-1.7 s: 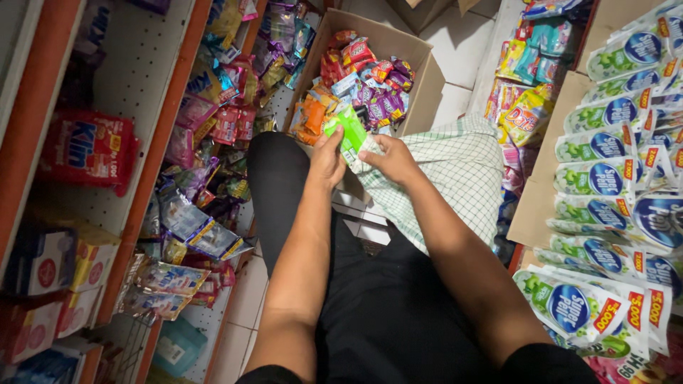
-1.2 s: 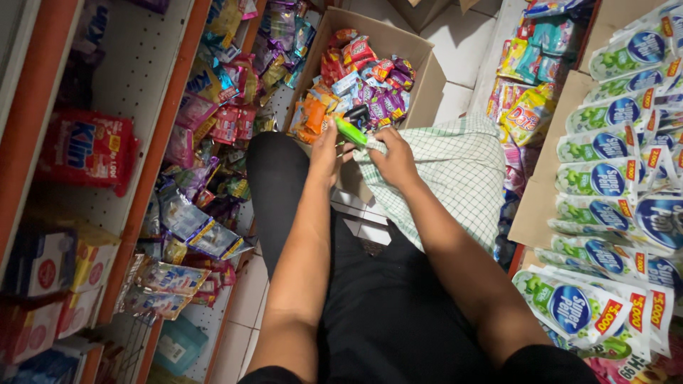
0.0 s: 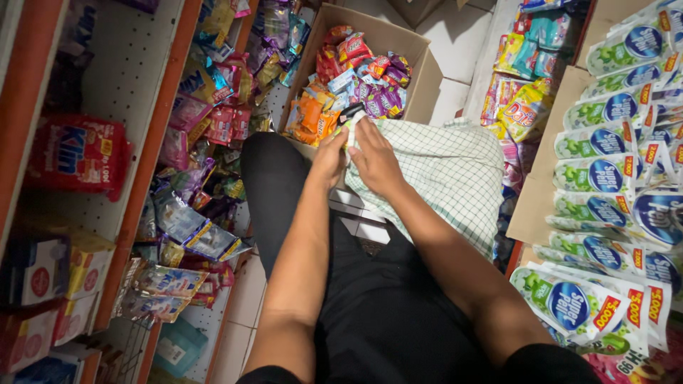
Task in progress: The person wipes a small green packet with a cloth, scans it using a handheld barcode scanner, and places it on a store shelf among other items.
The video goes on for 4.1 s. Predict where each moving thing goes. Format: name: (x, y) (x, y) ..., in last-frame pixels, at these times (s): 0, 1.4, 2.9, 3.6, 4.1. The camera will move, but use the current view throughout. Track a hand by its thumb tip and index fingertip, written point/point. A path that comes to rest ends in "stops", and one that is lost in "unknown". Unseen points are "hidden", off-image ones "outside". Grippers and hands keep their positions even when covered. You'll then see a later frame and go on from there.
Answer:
left hand: (345, 129)/(355, 129) (340, 128)/(352, 126) (329, 125)/(343, 123) stops
right hand: (351, 149)/(357, 124) (357, 156)/(359, 146) (361, 145)/(369, 130) (373, 138)/(373, 137) (372, 139)/(372, 137)

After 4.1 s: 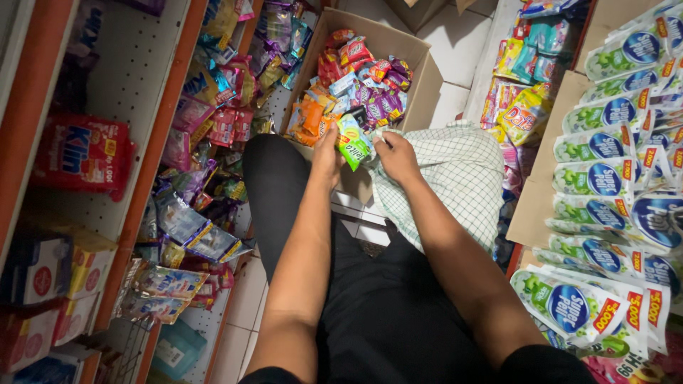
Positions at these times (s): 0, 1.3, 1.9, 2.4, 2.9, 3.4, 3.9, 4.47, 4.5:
small green soap packet: (353, 142) (347, 129) (340, 131) (334, 133) (345, 136) (330, 139) (342, 134) stops
left hand: (334, 124)/(346, 126) (334, 127)/(350, 135) (335, 126)/(352, 130) (313, 123)/(329, 122) (340, 126)/(342, 121) (326, 126)/(334, 121) (332, 129)/(342, 112) (316, 122)/(334, 116) (317, 122)/(335, 117)
right hand: (375, 140)/(375, 138) (339, 172)/(341, 144) (340, 165)/(345, 136) (351, 158)/(350, 141) (365, 149)/(366, 149) (352, 163)/(348, 149) (361, 150)/(366, 139) (392, 129)/(390, 127) (396, 127)/(392, 124)

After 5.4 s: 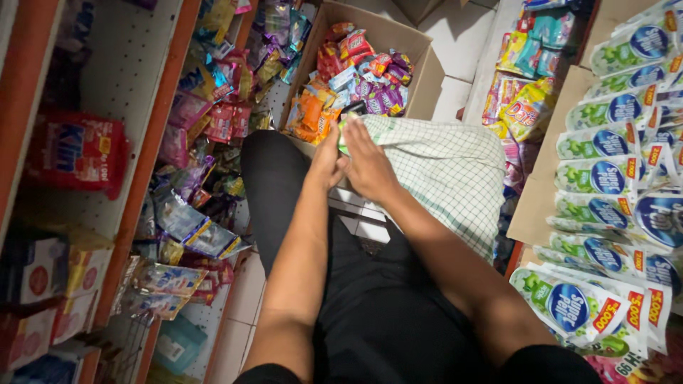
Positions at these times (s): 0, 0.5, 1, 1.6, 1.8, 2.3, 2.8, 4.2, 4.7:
small green soap packet: (343, 139) (341, 131) (341, 128) (315, 127) (321, 127) (326, 126) (335, 124) (324, 119) (319, 120)
black handheld barcode scanner: (353, 109) (353, 109) (353, 109) (353, 109) (353, 109) (347, 102) (352, 99) (354, 140) (350, 140)
left hand: (329, 123)/(350, 127) (321, 121)/(343, 117) (322, 122)/(344, 120) (311, 119)/(311, 115) (319, 119)/(316, 111) (321, 118)/(321, 112) (332, 123)/(328, 114) (324, 127)/(318, 111) (320, 126)/(312, 111)
right hand: (337, 161)/(345, 128) (338, 165)/(349, 131) (331, 181)/(340, 141) (350, 180)/(351, 174) (352, 208)/(362, 199) (341, 143)/(353, 134) (336, 128)/(353, 119) (361, 170)/(366, 150) (357, 170)/(364, 145)

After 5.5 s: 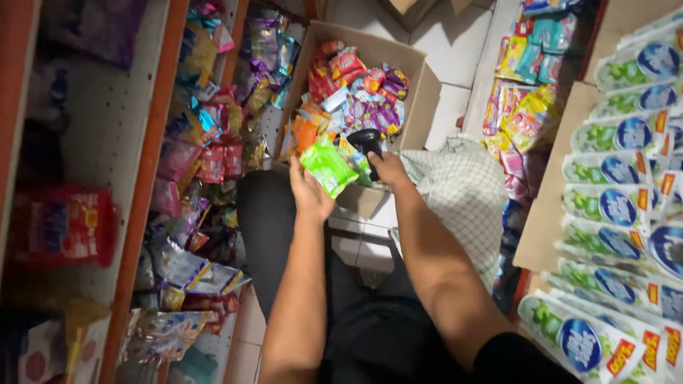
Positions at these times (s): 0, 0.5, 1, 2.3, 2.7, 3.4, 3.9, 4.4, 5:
small green soap packet: (328, 166) (340, 161) (305, 180) hidden hidden hidden hidden hidden hidden
black handheld barcode scanner: (367, 144) (362, 142) (393, 166) stops
left hand: (297, 155)/(326, 142) (337, 155)/(338, 147) (310, 199)/(293, 181) unknown
right hand: (369, 154)/(373, 162) (368, 136)/(380, 128) (321, 170)/(317, 165) unknown

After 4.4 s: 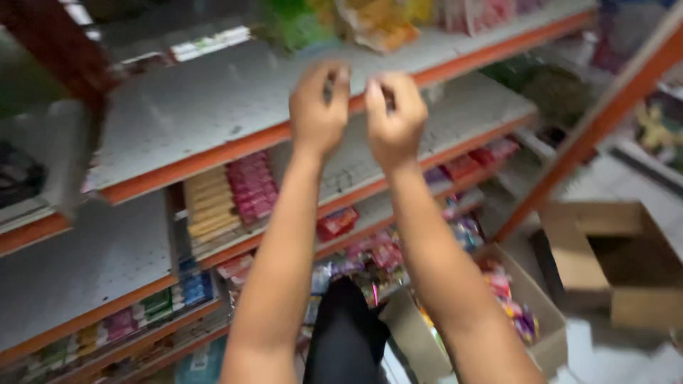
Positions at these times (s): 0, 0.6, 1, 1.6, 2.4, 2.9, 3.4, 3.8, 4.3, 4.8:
small green soap packet: (468, 366) (468, 366) (468, 366) (468, 366) (468, 366) (467, 355) (506, 352) (491, 359) (477, 347) outside
left hand: (342, 76)/(343, 70) (483, 363)/(474, 362) (485, 372)/(477, 370) (485, 366)/(482, 351) (472, 348)/(469, 346) (472, 345)/(468, 345) (508, 349)/(514, 348) (497, 342)/(499, 351) (490, 352)/(496, 344) outside
right hand: (376, 88)/(377, 86) outside outside (519, 381)/outside (533, 378)/(533, 371) (529, 381)/(531, 371) (528, 376)/(544, 360) (523, 378)/(526, 379) outside outside

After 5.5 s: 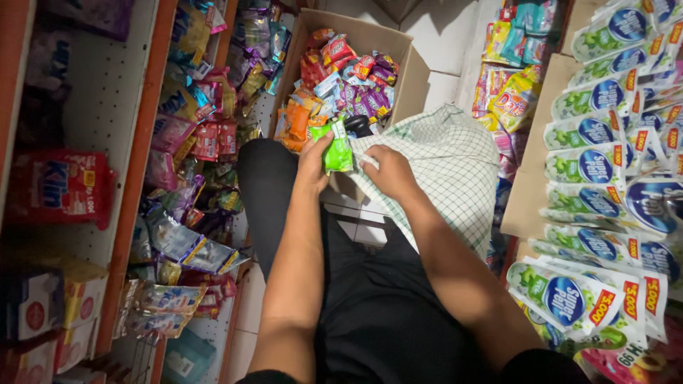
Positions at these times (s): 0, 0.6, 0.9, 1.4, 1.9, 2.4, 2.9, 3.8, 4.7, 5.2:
small green soap packet: (335, 147) (347, 154) (350, 159) (357, 173) (347, 159) (343, 156) (341, 156) (343, 161) (335, 171) (347, 167)
left hand: (329, 135)/(334, 130) (334, 138)/(344, 136) (339, 140)/(348, 142) (357, 153)/(362, 153) (340, 142)/(345, 143) (338, 142)/(346, 143) (333, 139)/(343, 140) (337, 142)/(348, 144) (331, 140)/(338, 143) (346, 143)/(352, 152)
right hand: (362, 165)/(366, 156) (371, 166)/(377, 174) (374, 166)/(374, 168) (373, 146)/(369, 147) (366, 152)/(367, 142) (341, 173)/(348, 141) (342, 171)/(349, 139) (338, 176)/(345, 144) (334, 198)/(335, 161) (348, 178)/(345, 151)

